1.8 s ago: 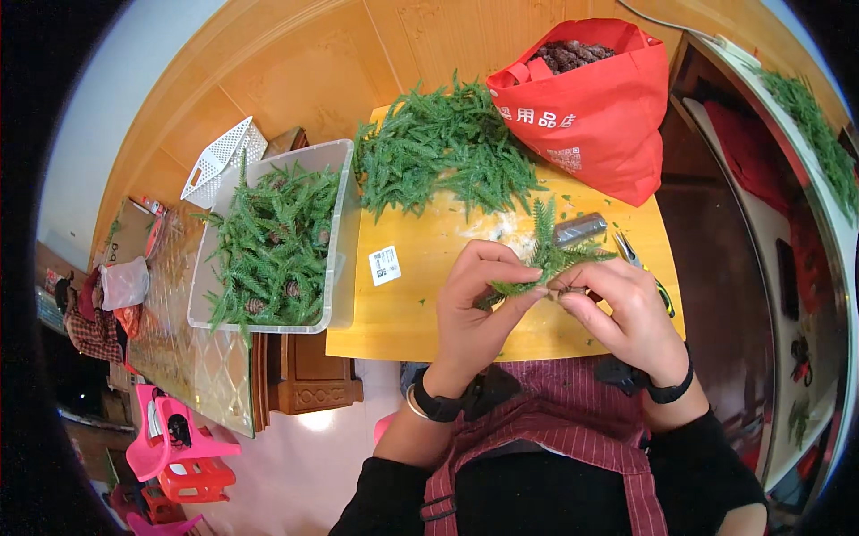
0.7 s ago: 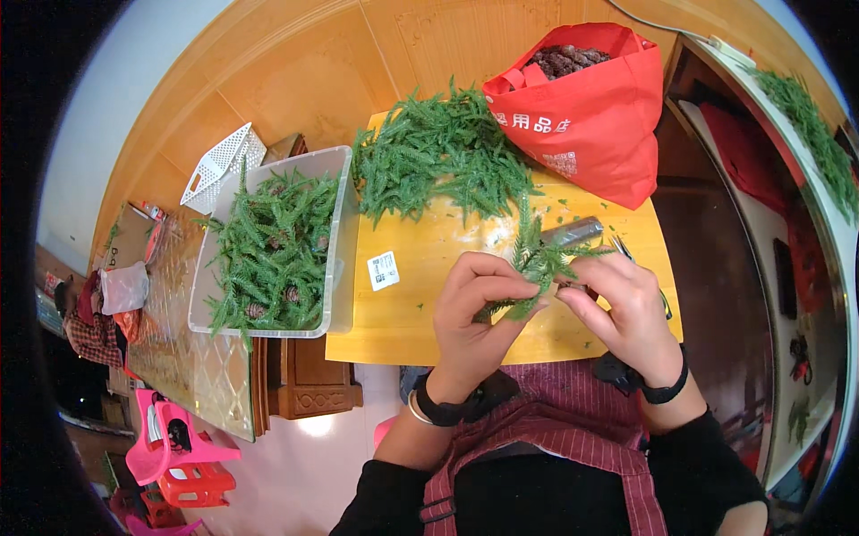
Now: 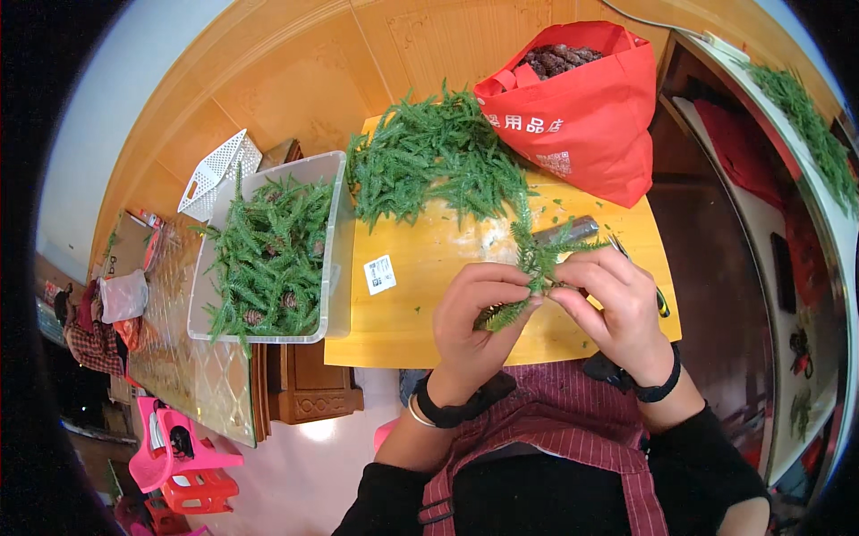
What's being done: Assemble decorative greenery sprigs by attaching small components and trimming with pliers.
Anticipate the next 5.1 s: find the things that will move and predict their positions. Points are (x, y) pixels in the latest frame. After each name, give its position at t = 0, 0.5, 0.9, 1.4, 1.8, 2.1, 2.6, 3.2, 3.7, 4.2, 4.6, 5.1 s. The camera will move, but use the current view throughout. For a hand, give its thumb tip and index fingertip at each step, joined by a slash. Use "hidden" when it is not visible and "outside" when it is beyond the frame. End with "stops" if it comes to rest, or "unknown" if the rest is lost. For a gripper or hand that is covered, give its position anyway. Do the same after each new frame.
green pine sprig with pinecone: (538, 268) (532, 267) (527, 266) (532, 265) (522, 261) (517, 259) (531, 258) (534, 267) (526, 280) (523, 273) stops
left hand: (536, 300)/(520, 292) (536, 308)/(535, 306) (528, 312)/(537, 307) (527, 301)/(530, 299) (526, 318)/(539, 314) (532, 323)/(543, 317) (523, 308)/(524, 302) (521, 297)/(507, 265) (509, 281)/(502, 261) stops
right hand: (557, 295)/(563, 276) (558, 296)/(566, 277) (558, 298)/(562, 278) (560, 296)/(563, 278) (563, 296)/(559, 280) (568, 292)/(563, 280) (563, 293)/(561, 279) (559, 291)/(557, 283) (564, 295)/(563, 293) (561, 304)/(557, 299) (550, 295)/(553, 282) (556, 297)/(558, 285)

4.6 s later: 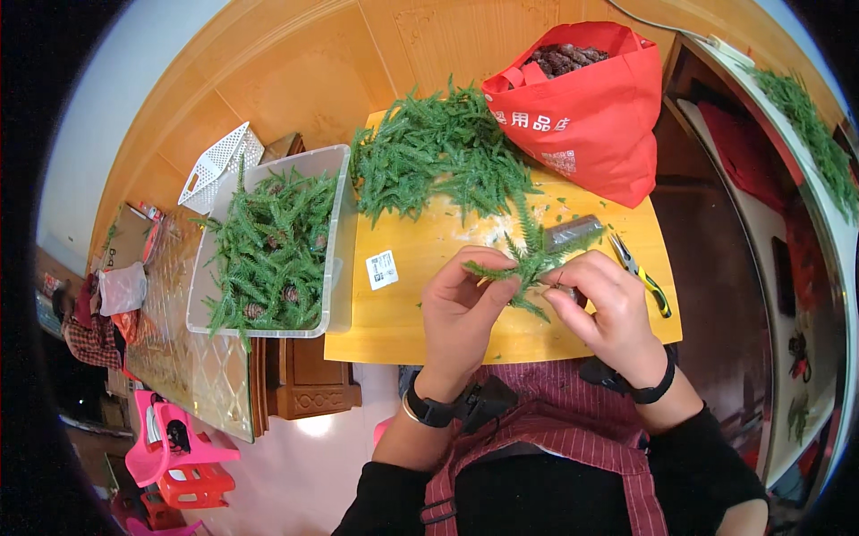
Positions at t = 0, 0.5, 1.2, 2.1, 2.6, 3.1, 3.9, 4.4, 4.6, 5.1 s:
green pine sprig with pinecone: (530, 269) (532, 270) (533, 274) (544, 274) (544, 283) (543, 294) (544, 330) (552, 336) stops
left hand: (514, 283)/(506, 262) (510, 278)/(502, 257) (513, 280)/(506, 259) (525, 293)/(523, 271) (534, 303)/(526, 276) (543, 319)/(534, 284) (550, 346)/(545, 311) (553, 354)/(550, 321) (551, 357)/(548, 322) (553, 353)/(549, 312)
right hand: (555, 293)/(558, 280) (561, 295)/(564, 283) (546, 310)/(546, 285) (541, 306)/(559, 278) (538, 313)/(574, 276) (536, 333)/(578, 284) (582, 305)/(579, 288) (580, 338)/(588, 326) (573, 338)/(582, 324) (572, 322)/(571, 312)

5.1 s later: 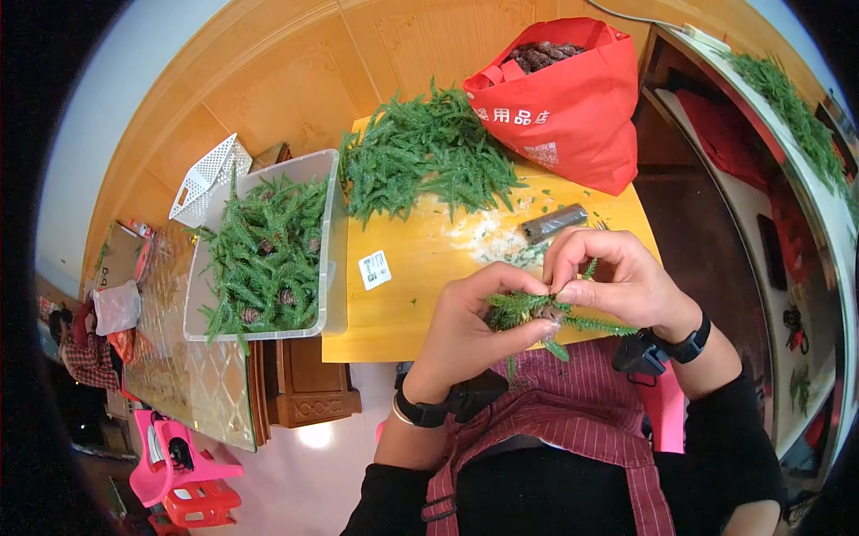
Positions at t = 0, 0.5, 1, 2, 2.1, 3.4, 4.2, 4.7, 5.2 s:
green pine sprig with pinecone: (544, 312) (542, 318) (544, 277) (544, 359) (543, 360) (537, 387) (512, 261) (534, 325) (540, 335)
yellow and black needle-nose pliers: hidden hidden hidden (650, 251) (652, 254) (605, 326) (592, 286) (598, 293) (600, 296)
left hand: (547, 332)/(539, 293) (546, 335)/(534, 302) (546, 300)/(535, 284) (526, 378)/(516, 328) (523, 379)/(516, 329) (513, 392)/(522, 347) (519, 288)/(505, 277) (528, 339)/(510, 295) (531, 340)/(522, 296)
right hand: (562, 298)/(560, 289) (558, 299)/(562, 279) (550, 271)/(550, 234) (664, 283)/(669, 279) (665, 290)/(673, 284) (640, 339)/(646, 321) (635, 323)/(650, 312) (642, 323)/(650, 306) (634, 315)/(647, 303)

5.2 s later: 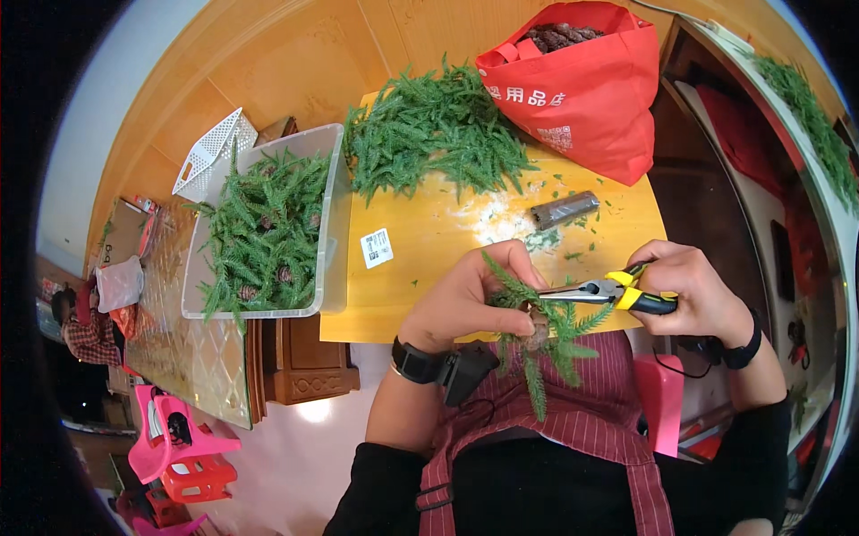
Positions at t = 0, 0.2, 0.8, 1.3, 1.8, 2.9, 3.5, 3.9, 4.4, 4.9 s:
green pine sprig with pinecone: (542, 327) (543, 291) (557, 286) (557, 332) (545, 277) (544, 295) (543, 268) (540, 338) (543, 273) (539, 345)
left hand: (533, 332)/(527, 285) (547, 303)/(534, 270) (552, 295)/(547, 273) (543, 310)/(549, 293) (539, 285)/(531, 273) (544, 299)/(534, 281) (539, 283)/(527, 275) (535, 303)/(540, 283) (537, 293)/(529, 274) (534, 305)/(551, 290)
right hand: (641, 313)/(655, 302) (641, 301)/(660, 295) (644, 322)/(662, 310) (642, 332)/(657, 320) (642, 328)/(663, 319) (636, 332)/(656, 319) (634, 338)/(655, 325) (634, 332)/(649, 318) (632, 335)/(652, 326) (634, 340)/(644, 322)

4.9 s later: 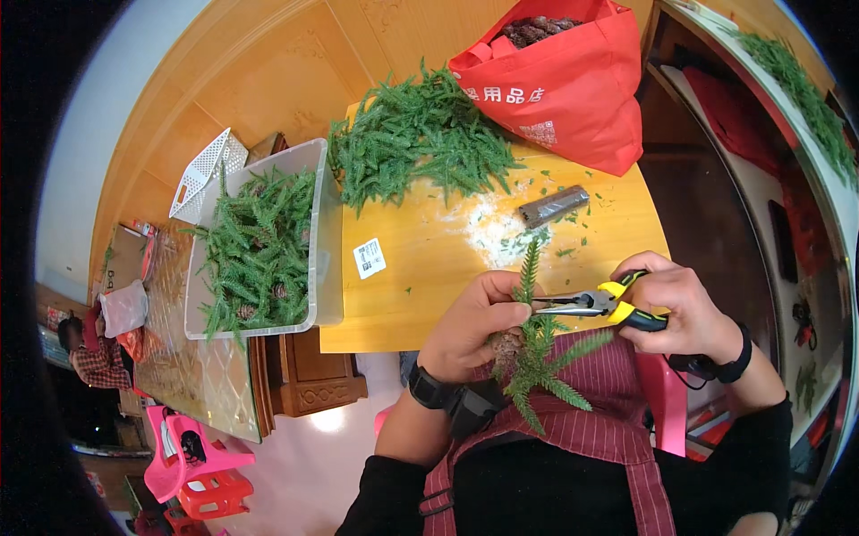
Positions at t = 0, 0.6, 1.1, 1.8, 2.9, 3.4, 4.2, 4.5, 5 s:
green pine sprig with pinecone: (529, 348) (532, 286) (533, 339) (537, 320) (560, 311) (542, 331) (538, 351) (539, 351) (551, 314)
yellow and black needle-nose pliers: (600, 303) (603, 284) (601, 292) (600, 284) (598, 272) (609, 284) (615, 300) (616, 301) (619, 284)
left hand: (521, 310)/(539, 291) (524, 291)/(518, 278) (526, 299)/(537, 283) (532, 290)/(532, 275) (554, 282)/(550, 277) (539, 285)/(544, 274) (535, 309)/(549, 305) (537, 313)/(547, 307) (538, 304)/(538, 284)
right hand: (629, 337)/(638, 318) (633, 327)/(653, 316) (628, 320)/(645, 310) (626, 327)/(645, 315) (610, 311)/(631, 312) (629, 318)/(644, 308) (637, 308)/(648, 304) (640, 309)/(652, 305) (650, 316)/(657, 305)

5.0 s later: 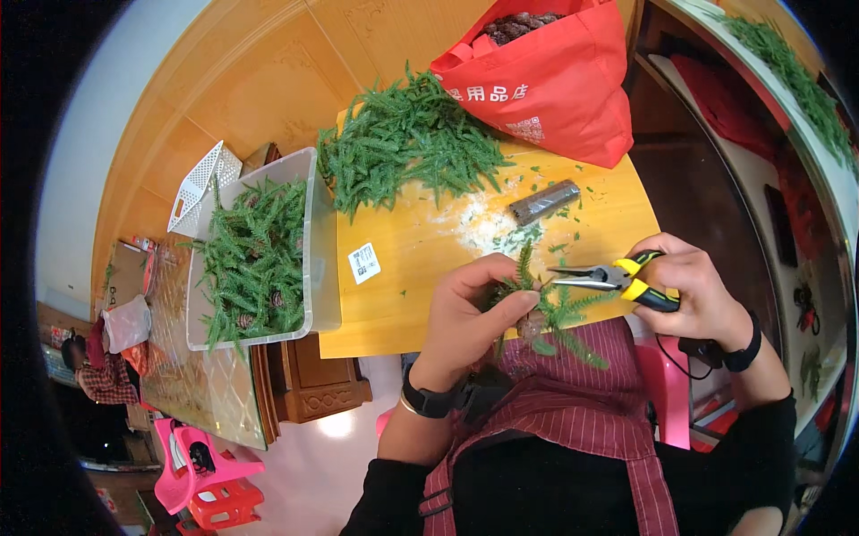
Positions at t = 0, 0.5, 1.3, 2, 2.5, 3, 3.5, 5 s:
green pine sprig with pinecone: (542, 311) (534, 289) (532, 287) (530, 276) (537, 288) (543, 288) (542, 291) (536, 286)
yellow and black needle-nose pliers: (612, 277) (633, 285) (610, 281) (615, 282) (614, 293) (615, 288) (616, 288) (620, 294)
left hand: (529, 301)/(528, 281) (521, 292)/(510, 274) (543, 314)/(520, 275) (536, 299)/(521, 265) (543, 320)/(538, 302) (540, 322)/(529, 300) (539, 328)/(525, 303) (531, 314)/(518, 302)
right hand: (645, 309)/(651, 298) (651, 317)/(670, 306) (638, 317)/(664, 309) (651, 314)/(674, 309) (649, 327)/(678, 317) (649, 320)/(674, 314) (649, 323)/(666, 309) (666, 324)/(679, 306)

